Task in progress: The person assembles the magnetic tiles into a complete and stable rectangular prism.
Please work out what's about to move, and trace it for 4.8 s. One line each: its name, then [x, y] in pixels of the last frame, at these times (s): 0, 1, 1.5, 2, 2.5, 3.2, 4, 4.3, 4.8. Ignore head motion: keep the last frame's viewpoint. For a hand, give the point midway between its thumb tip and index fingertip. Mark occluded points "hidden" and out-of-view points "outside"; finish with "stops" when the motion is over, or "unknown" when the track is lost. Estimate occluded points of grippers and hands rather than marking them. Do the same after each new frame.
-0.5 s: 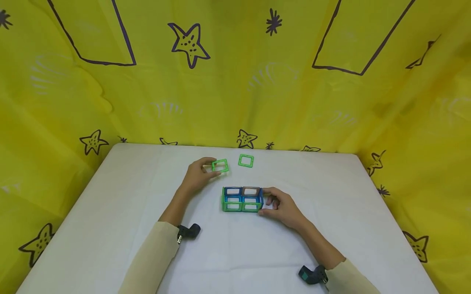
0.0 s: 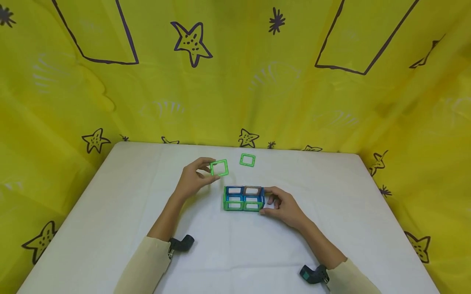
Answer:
green square magnetic tile: [219, 168] [232, 189] [234, 193] stops
left hand: [220, 169] [232, 191] [235, 194] [236, 194] [236, 195] [233, 185] [229, 169] [232, 167] [238, 163]

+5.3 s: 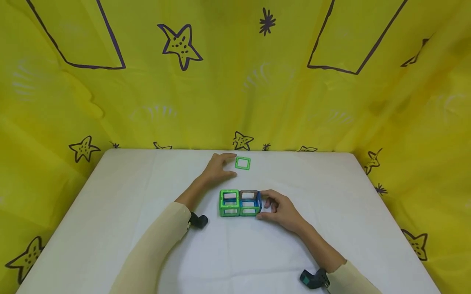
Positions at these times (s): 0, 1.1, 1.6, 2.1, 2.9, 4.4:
green square magnetic tile: [243, 163] [241, 165] [240, 166] [237, 166] [241, 174] [250, 201]
left hand: [240, 164] [243, 165] [241, 167] [238, 167] [241, 176] [251, 201]

